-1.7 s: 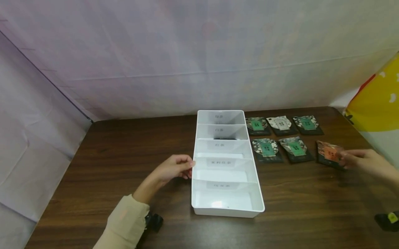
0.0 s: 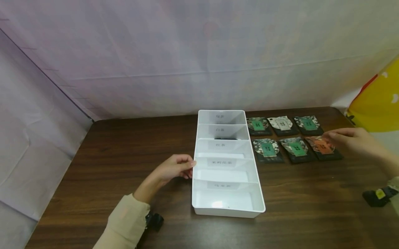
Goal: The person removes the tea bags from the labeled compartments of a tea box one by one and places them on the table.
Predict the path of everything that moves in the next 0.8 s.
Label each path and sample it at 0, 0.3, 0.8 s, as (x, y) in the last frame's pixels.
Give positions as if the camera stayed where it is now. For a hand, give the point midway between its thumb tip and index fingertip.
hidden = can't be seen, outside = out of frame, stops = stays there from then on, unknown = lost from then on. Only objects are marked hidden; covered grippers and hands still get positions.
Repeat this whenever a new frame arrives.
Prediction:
right hand: (329, 132) (319, 125) (295, 118)

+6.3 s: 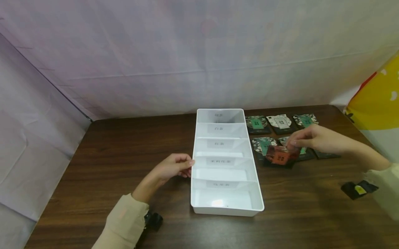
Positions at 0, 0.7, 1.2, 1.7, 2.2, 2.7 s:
orange tea bag: (281, 156) (281, 179) stops
right hand: (291, 144) (285, 161) (281, 163) (280, 159) (281, 149) (272, 132)

